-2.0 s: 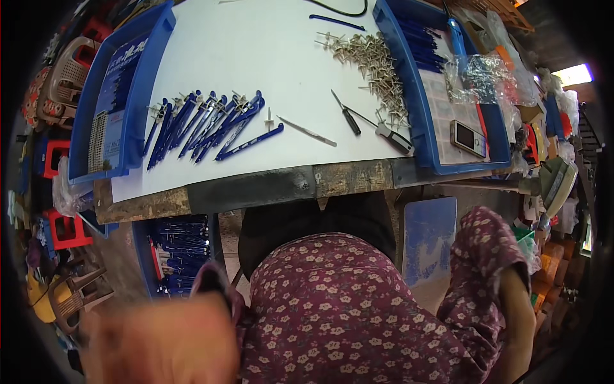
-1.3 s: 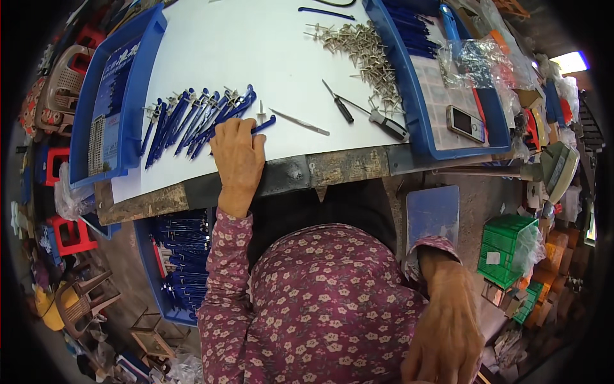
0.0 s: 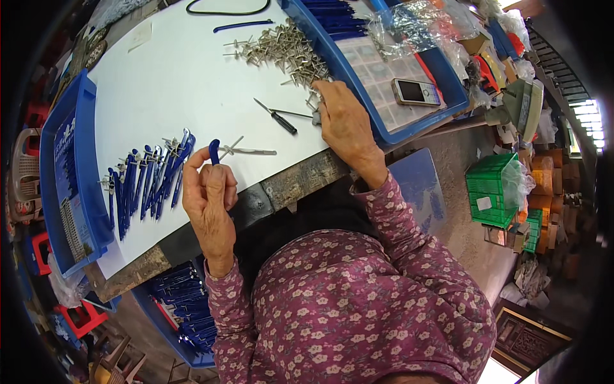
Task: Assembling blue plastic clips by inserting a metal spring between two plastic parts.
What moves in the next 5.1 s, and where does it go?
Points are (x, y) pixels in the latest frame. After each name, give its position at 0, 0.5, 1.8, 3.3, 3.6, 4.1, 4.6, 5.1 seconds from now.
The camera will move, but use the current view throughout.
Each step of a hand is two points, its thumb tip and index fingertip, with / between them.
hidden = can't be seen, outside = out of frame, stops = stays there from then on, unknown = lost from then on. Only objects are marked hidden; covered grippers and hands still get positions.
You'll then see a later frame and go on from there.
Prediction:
blue plastic leg with metal threaded pin: (216, 161) (227, 176) (237, 170) (229, 195) (230, 195) (226, 212) (234, 210) (230, 215)
left hand: (215, 167)/(214, 149) (218, 163)/(224, 145) (215, 157)/(235, 137) (214, 171)/(226, 159) (218, 170)/(228, 160) (214, 187)/(223, 176) (225, 184)/(233, 172) (217, 187)/(227, 172)
right hand: (324, 103)/(318, 86) (313, 101)/(319, 100) (242, 130)/(236, 128) (300, 105)/(300, 91) (356, 132)/(349, 117) (348, 29)/(344, 26) (345, 36)/(343, 29) (362, 21)/(362, 10)

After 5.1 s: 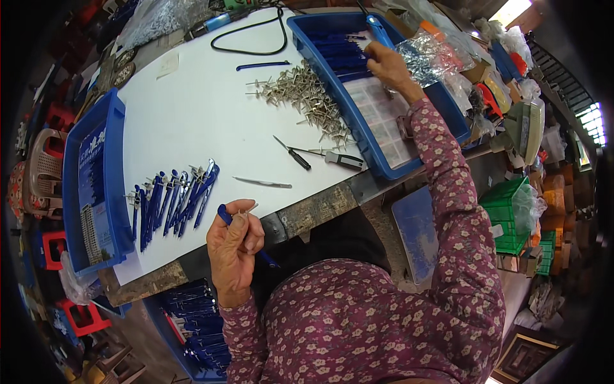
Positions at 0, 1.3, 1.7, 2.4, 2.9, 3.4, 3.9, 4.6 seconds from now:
blue plastic leg with metal threaded pin: (247, 238) hidden (267, 236) (273, 238) (270, 239) (269, 240) (268, 243) (274, 240)
blue plastic slotted leg: (355, 76) (289, 205) (286, 212) (295, 214) (293, 216) (289, 219) (292, 219) (300, 220)
right hand: (366, 61)/(365, 51) (287, 197)/(274, 194) (285, 200)/(264, 193) (293, 199)/(266, 196) (290, 203)/(265, 200) (285, 211)/(267, 199) (285, 213)/(272, 201) (292, 215)/(281, 199)

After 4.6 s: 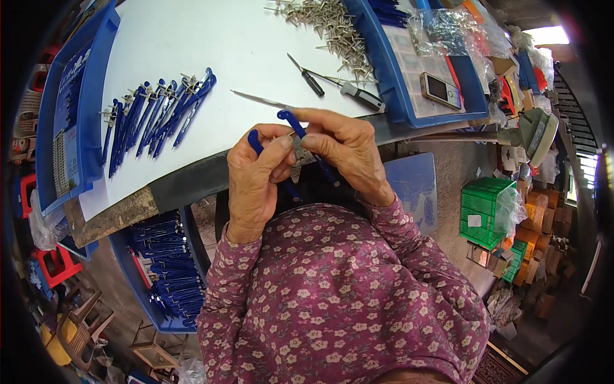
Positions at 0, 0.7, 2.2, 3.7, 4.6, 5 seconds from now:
blue plastic leg with metal threaded pin: (273, 167) (271, 164) (270, 165) (290, 156) (261, 131) (217, 128)
blue plastic slotted leg: (310, 147) (309, 142) (306, 151) (338, 100) (294, 82) (273, 93)
left hand: (282, 138)/(288, 133) (291, 137)/(289, 134) (291, 139)/(291, 133) (319, 143)/(315, 145) (304, 117)/(299, 117) (265, 106)/(261, 107)
right hand: (302, 139)/(292, 118) (303, 141)/(295, 119) (305, 133)/(299, 116) (334, 142)/(324, 135) (301, 93)/(290, 76) (287, 86)/(280, 111)

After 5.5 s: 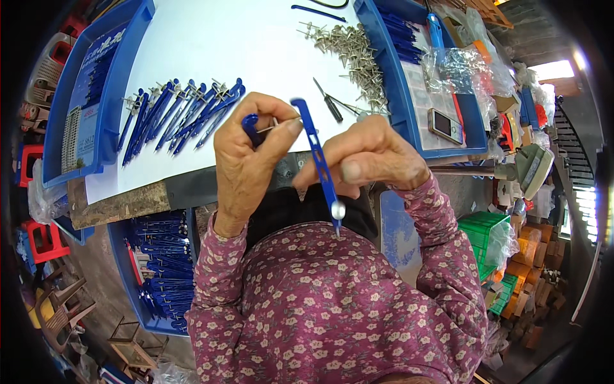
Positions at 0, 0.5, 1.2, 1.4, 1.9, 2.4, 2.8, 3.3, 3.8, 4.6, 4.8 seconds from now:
blue plastic leg with metal threaded pin: (254, 132) (261, 138) (286, 159) (285, 160) (279, 168) (273, 159) (273, 159) (273, 157) (299, 166) (287, 168) (277, 172)
blue plastic slotted leg: (319, 161) (325, 167) (329, 96) (337, 141) (301, 161) (293, 169) (295, 167) (298, 162) (326, 159) (318, 160) (316, 161)
left hand: (293, 122)/(289, 118) (312, 134)/(305, 124) (324, 149)/(319, 143) (325, 150)/(318, 144) (279, 141)/(277, 138) (276, 161)/(278, 164) (280, 160)/(281, 159) (270, 164)/(283, 137) (302, 164)/(299, 117) (291, 167)/(293, 122) (284, 155)/(290, 132)
right hand: (340, 170)/(309, 180) (370, 194)/(316, 183) (374, 146)/(327, 123) (344, 145)/(324, 122) (294, 174)/(317, 180) (296, 186)/(303, 183) (302, 183)/(310, 181) (302, 177)/(312, 180) (324, 151)/(316, 169) (319, 152)/(309, 168) (315, 157)/(312, 173)

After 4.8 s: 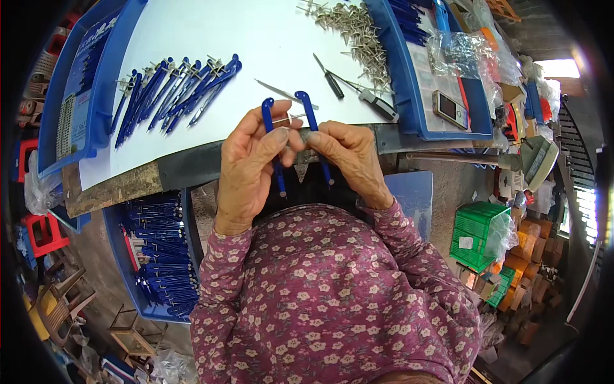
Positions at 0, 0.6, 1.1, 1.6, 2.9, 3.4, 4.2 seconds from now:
blue plastic leg with metal threaded pin: (273, 147) (342, 182) (307, 176) (250, 153) (225, 145) (220, 155) (226, 149)
blue plastic slotted leg: (317, 137) (389, 172) (360, 185) (280, 164) (246, 162) (237, 173) (237, 170)
left hand: (282, 128)/(288, 105) (361, 192)/(367, 173) (328, 198)/(336, 177) (283, 198)/(262, 172) (221, 171)/(219, 169) (211, 182)/(210, 171) (205, 176)/(203, 167)
right hand: (316, 132)/(311, 150) (439, 176)/(380, 170) (330, 205)/(333, 186) (280, 158)/(276, 162) (258, 167)/(243, 126) (264, 176)/(244, 136) (271, 177)/(252, 130)

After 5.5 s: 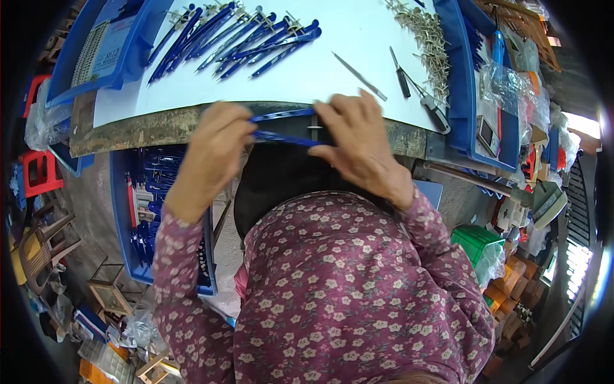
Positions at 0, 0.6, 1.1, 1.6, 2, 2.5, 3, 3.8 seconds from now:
blue plastic leg with metal threaded pin: (284, 114) (243, 116) (190, 123) (271, 113) (256, 119) (195, 127) (276, 114) (247, 117)
blue plastic slotted leg: (287, 139) (247, 139) (195, 142) (274, 134) (260, 139) (198, 142) (278, 130) (249, 132)
left hand: (241, 137)/(247, 126) (208, 142)/(210, 132) (168, 150)/(169, 138) (231, 134)/(232, 124) (216, 143)/(219, 131) (170, 152)/(172, 141) (235, 135)/(241, 124) (205, 139)/(210, 127)
right hand: (310, 156)/(313, 105) (276, 151)/(274, 106) (233, 151)/(225, 113) (307, 145)/(306, 110) (293, 146)/(289, 110) (245, 139)/(240, 117) (313, 138)/(313, 112) (290, 140)/(284, 115)

